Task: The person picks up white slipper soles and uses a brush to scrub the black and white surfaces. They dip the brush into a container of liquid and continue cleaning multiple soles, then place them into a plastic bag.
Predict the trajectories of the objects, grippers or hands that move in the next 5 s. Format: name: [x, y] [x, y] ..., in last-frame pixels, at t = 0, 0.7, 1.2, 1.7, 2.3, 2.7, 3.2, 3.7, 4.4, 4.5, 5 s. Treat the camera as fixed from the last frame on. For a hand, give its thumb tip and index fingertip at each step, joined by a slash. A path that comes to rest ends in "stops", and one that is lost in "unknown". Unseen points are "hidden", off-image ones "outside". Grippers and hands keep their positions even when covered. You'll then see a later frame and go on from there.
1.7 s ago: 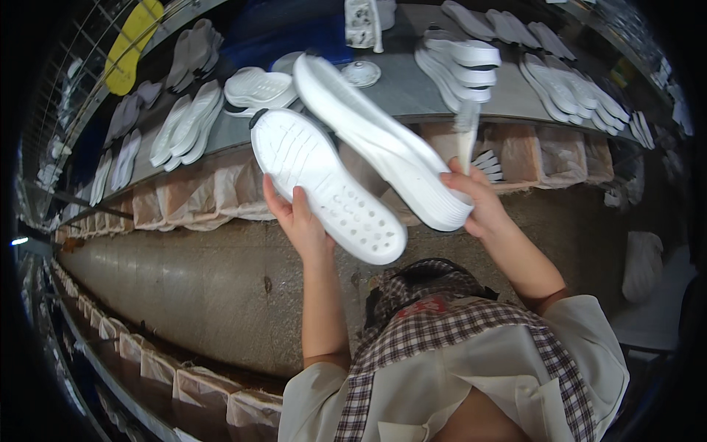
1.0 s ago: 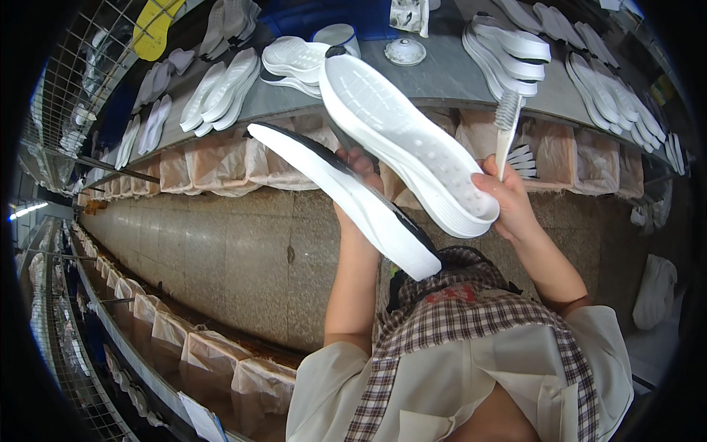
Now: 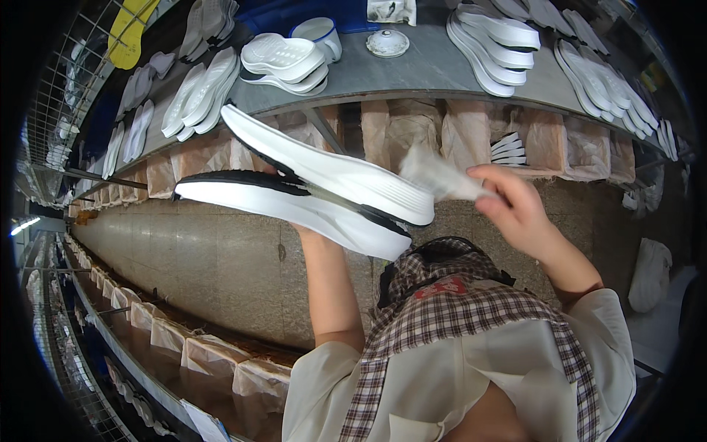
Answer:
white sole with black tread: [296, 212] [295, 197] [300, 200] [301, 205] [310, 202] [301, 206] [269, 233] [294, 215] [271, 235] [270, 235] [255, 235]
white sole with black tread: [329, 171] [322, 163] [322, 164] [326, 171] [337, 170] [325, 168] [289, 196] [318, 179] [289, 204] [286, 204] [271, 210]
white scrub brush: [453, 182] [433, 184] [449, 187] [452, 192] [440, 182] [446, 189] [477, 142] [405, 188] [441, 60] [437, 60] [432, 55]
left hand: [272, 177]/[294, 151] [264, 195]/[291, 149] [270, 196]/[294, 154] [275, 194]/[302, 155] [265, 195]/[294, 152] [267, 198]/[294, 158] [246, 196]/[259, 176] [256, 201]/[279, 163] [240, 227]/[254, 191] [240, 231]/[252, 196] [229, 224]/[242, 197]
right hand: [474, 198]/[467, 179] [453, 204]/[439, 184] [455, 204]/[443, 184] [458, 206]/[445, 185] [457, 205]/[443, 186] [454, 205]/[443, 187] [488, 165]/[481, 147] [432, 208]/[421, 192] [443, 67]/[440, 68] [438, 61]/[440, 57] [317, 98]/[326, 68]

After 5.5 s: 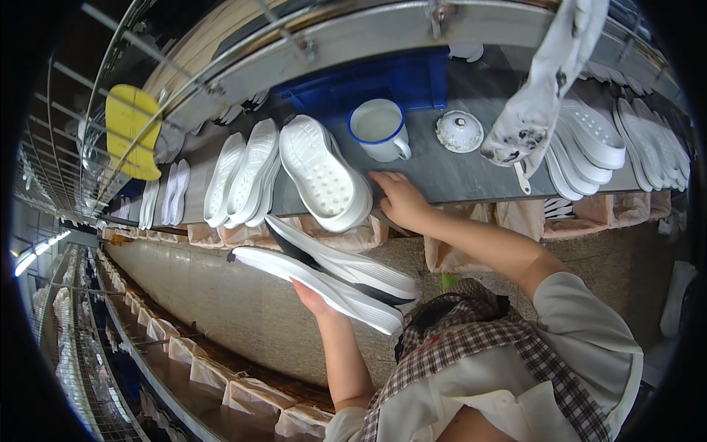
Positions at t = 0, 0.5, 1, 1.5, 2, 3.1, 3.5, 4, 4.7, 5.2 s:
white sole with black tread: [318, 285] [301, 280] [274, 294] [280, 287] [302, 257] [312, 243] [309, 240] [312, 251] [295, 294] [293, 305]
white sole with black tread: [340, 264] [324, 261] [297, 276] [304, 272] [327, 244] [337, 226] [336, 223] [339, 235] [321, 279] [321, 286]
small dark sandpaper piece: hidden hidden hidden hidden hidden hidden hidden [423, 173] [388, 109] [396, 89]
left hand: [289, 274]/[305, 247] [277, 266]/[294, 238] [254, 275]/[266, 252] [261, 270]/[279, 252] [281, 237]/[304, 214] [295, 220]/[318, 202] [295, 222]/[319, 203] [293, 228]/[319, 206] [276, 274]/[292, 254] [276, 283]/[291, 262]
right hand: [385, 198]/[371, 168] [367, 173]/[360, 157] [360, 165]/[359, 159] [363, 162]/[357, 158] [382, 169]/[367, 160] [366, 167]/[361, 164] [355, 156]/[349, 160] [414, 180]/[415, 172] [388, 109]/[388, 104] [391, 88]/[390, 80]

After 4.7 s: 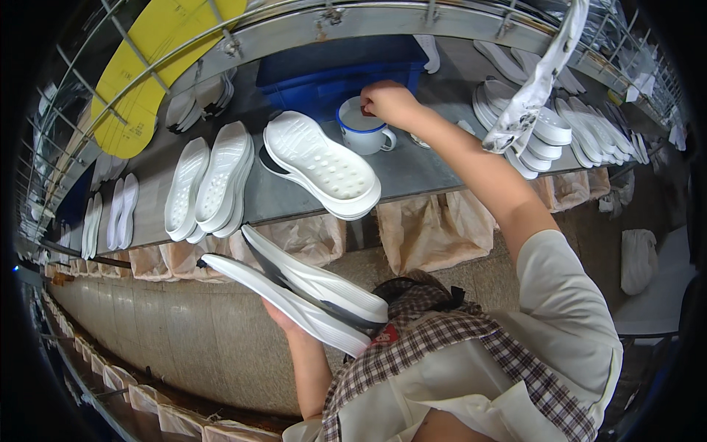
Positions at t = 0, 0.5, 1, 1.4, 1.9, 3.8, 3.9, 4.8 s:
white sole with black tread: [288, 304] [281, 320] [281, 327] [278, 330] [284, 329] [256, 306] [255, 306] [248, 284]
white sole with black tread: [315, 282] [311, 292] [313, 301] [310, 305] [315, 305] [276, 274] [275, 274] [268, 246]
white scrub brush: [468, 130] [468, 130] [468, 130] [468, 130] [468, 130] [468, 130] [468, 130] [356, 260]
small dark sandpaper piece: [368, 109] [377, 90] [369, 322] [368, 328] [372, 329] [394, 161] stops
left hand: [262, 284]/[279, 259] [258, 298]/[272, 272] [262, 308]/[275, 286] [252, 322]/[272, 292] [255, 322]/[277, 293] [238, 277]/[257, 252] [238, 276]/[257, 251] [214, 280]/[227, 234]
right hand: [368, 109]/[368, 105] [372, 90]/[369, 84] [365, 329]/[361, 318] [365, 334]/[365, 325] [370, 334]/[371, 326] [407, 158]/[412, 144] [420, 152]/[425, 140] [384, 264]/[366, 251]

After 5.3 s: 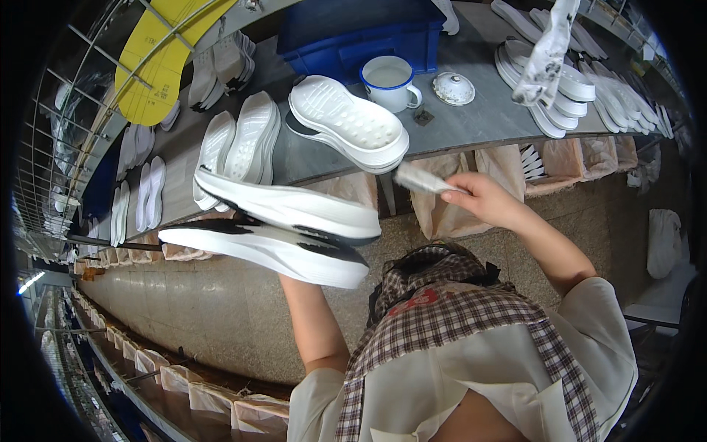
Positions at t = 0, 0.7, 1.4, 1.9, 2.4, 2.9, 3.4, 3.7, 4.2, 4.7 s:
white sole with black tread: [268, 251] [308, 220] [335, 246] [374, 212] [361, 208] [324, 226] [313, 239] [311, 241] [312, 241] [240, 249]
white sole with black tread: [287, 208] [449, 103] [551, 58] stops
white scrub brush: [440, 186] [542, 164] [577, 67] [486, 106] [399, 64] [388, 55] [339, 229] [332, 234] [327, 227] [333, 206]
left hand: [244, 230]/[271, 191] [272, 207]/[296, 191] [321, 219]/[325, 208] [349, 185]/[374, 178] [324, 193]/[351, 179] [281, 205]/[310, 191] [276, 214]/[301, 202] [272, 218]/[295, 205] [273, 222]/[291, 210] [199, 259]/[209, 239]
right hand: [441, 204]/[439, 195] [526, 170]/[523, 142] [589, 89]/[577, 59] [501, 120]/[496, 108] [408, 65]/[407, 64] [407, 62]/[405, 55] [366, 223]/[347, 214] [362, 233]/[344, 227] [356, 235]/[339, 225] [365, 213]/[345, 198]

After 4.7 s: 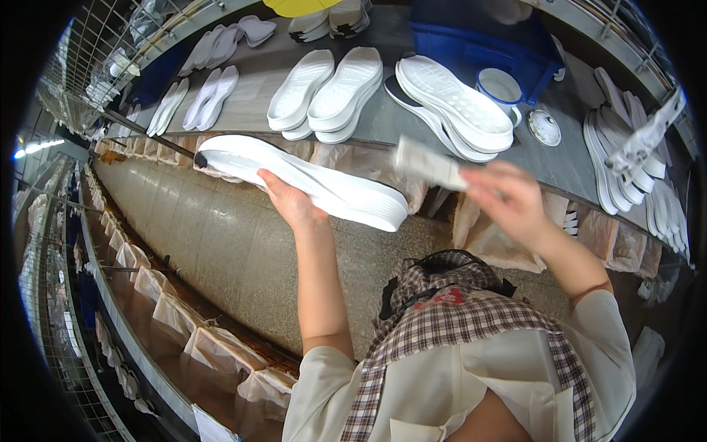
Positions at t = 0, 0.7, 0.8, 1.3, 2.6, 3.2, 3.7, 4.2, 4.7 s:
white sole with black tread: [304, 180] [304, 174] [291, 181] [307, 187] [342, 201] [355, 203] [364, 213] [391, 214] [392, 220]
white scrub brush: [453, 175] [437, 203] [464, 199] [388, 201] [543, 135] [533, 146] [534, 144] stops
small dark sandpaper piece: [515, 139] [515, 139] [515, 139] [515, 139] [515, 139] [515, 139] [522, 140] [454, 192] [423, 220]
left hand: [260, 172]/[274, 158] [260, 171]/[270, 158] [245, 183]/[256, 169] [298, 165]/[279, 155] [321, 162]/[325, 144] [343, 162]/[355, 150] [347, 171]/[356, 159] [389, 177]/[391, 168] [394, 185]/[395, 176]
right hand: [464, 195]/[456, 174] [453, 221]/[447, 207] [474, 211]/[470, 197] [417, 223]/[402, 204] [546, 143]/[533, 148] [540, 153]/[536, 143] [522, 140]/[524, 133] [455, 209]/[452, 198] [424, 230]/[435, 223]

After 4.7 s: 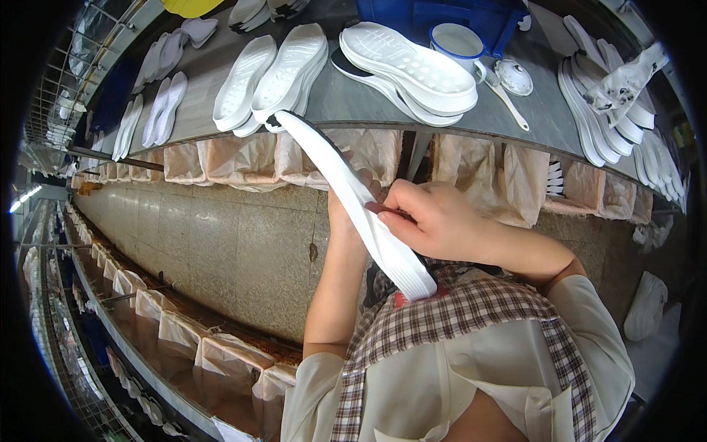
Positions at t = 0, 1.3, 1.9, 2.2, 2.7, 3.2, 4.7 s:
white sole with black tread: [356, 206] [371, 208] [371, 210] [371, 209] [370, 209] [371, 209] [308, 204]
white scrub brush: [503, 95] [503, 95] [503, 95] [503, 95] [503, 95] [503, 95] [516, 102]
small dark sandpaper piece: [378, 209] [388, 203] [391, 218] [389, 209] [387, 204] [388, 202] [494, 101]
left hand: [351, 167]/[353, 157] [368, 174]/[371, 172] [367, 178]/[374, 178] [365, 178]/[376, 174] [364, 179]/[377, 178] [362, 180]/[379, 171] [285, 154]/[297, 121]
right hand: [385, 217]/[397, 207] [393, 217]/[404, 214] [390, 223]/[402, 221] [392, 220]/[404, 217] [394, 219]/[400, 215] [394, 221]/[400, 216] [527, 116]/[532, 111]

